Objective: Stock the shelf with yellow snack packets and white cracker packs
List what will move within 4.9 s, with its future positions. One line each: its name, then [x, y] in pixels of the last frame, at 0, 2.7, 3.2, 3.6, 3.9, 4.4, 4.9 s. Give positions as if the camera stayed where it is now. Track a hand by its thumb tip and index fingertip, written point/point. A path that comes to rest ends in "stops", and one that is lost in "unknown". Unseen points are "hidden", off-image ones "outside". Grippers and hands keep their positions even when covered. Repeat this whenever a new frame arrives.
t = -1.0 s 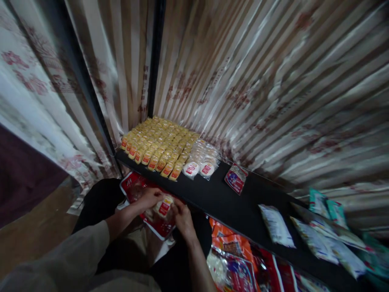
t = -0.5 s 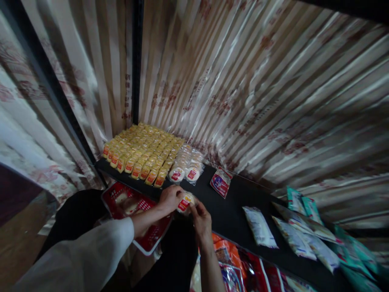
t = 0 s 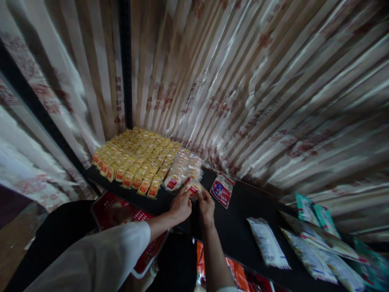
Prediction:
white cracker pack with red label: hidden hidden hidden [138, 234] [141, 232] [140, 239] [167, 226]

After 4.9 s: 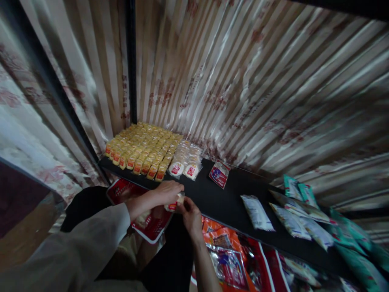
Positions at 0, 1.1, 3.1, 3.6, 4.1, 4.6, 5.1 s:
white cracker pack with red label: [174, 203] [192, 174] stops
white cracker pack with red label: hidden hidden hidden hidden [145, 209] [157, 211] [166, 197]
left hand: [177, 197]/[183, 193] [186, 188]/[192, 179] unknown
right hand: [179, 203]/[179, 198] [196, 174]/[198, 173] unknown

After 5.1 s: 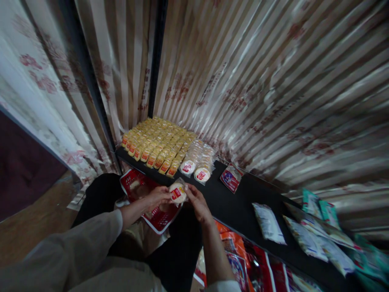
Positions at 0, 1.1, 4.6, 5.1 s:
white cracker pack with red label: [177, 193] [201, 178] stops
left hand: [176, 196]/[173, 194] [199, 189]/[203, 184] unknown
right hand: [185, 187]/[183, 185] [206, 180]/[207, 178] unknown

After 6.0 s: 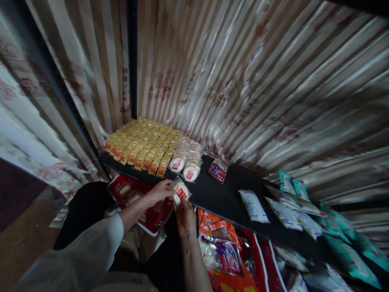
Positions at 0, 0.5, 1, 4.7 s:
white cracker pack with red label: [181, 193] [179, 189] [177, 171] [176, 168]
left hand: [176, 191]/[175, 184] [175, 184]/[183, 179] [174, 182]/[179, 170] [151, 188]/[152, 197]
right hand: [182, 197]/[183, 197] [182, 192]/[185, 187] [179, 176]/[180, 178] [153, 200]/[151, 199]

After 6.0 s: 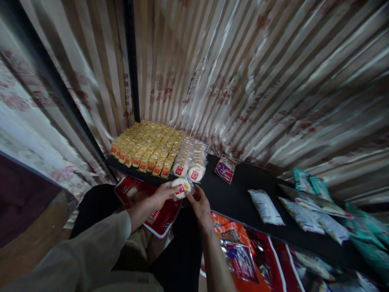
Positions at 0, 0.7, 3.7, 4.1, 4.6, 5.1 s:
white cracker pack with red label: [181, 188] [195, 182] [194, 176] stops
white cracker pack with red label: hidden hidden [153, 209] [160, 203] [178, 185] [179, 176]
left hand: [183, 188]/[183, 185] [187, 192]/[190, 190] [155, 199]/[152, 201] [156, 204]/[157, 203] [166, 188]/[169, 182] [174, 192]/[180, 184]
right hand: [187, 191]/[192, 185] [201, 184]/[201, 182] [160, 204]/[157, 204] [167, 199]/[165, 200] [182, 186]/[183, 182] [183, 176]/[185, 173]

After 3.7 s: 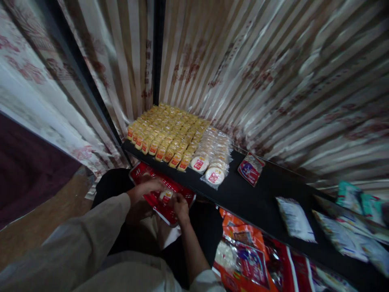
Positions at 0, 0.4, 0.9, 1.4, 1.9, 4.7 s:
white cracker pack with red label: [167, 198] [174, 195] [195, 180] [197, 170] stops
left hand: [170, 191]/[167, 191] [172, 198]/[173, 196] [185, 184]/[188, 177] [193, 188]/[200, 181] [192, 186]/[200, 178] [164, 184]/[162, 185]
right hand: [174, 196]/[172, 196] [185, 195]/[181, 194] [203, 184]/[203, 179] [205, 173]/[206, 169] [206, 171]/[210, 164] [162, 191]/[162, 190]

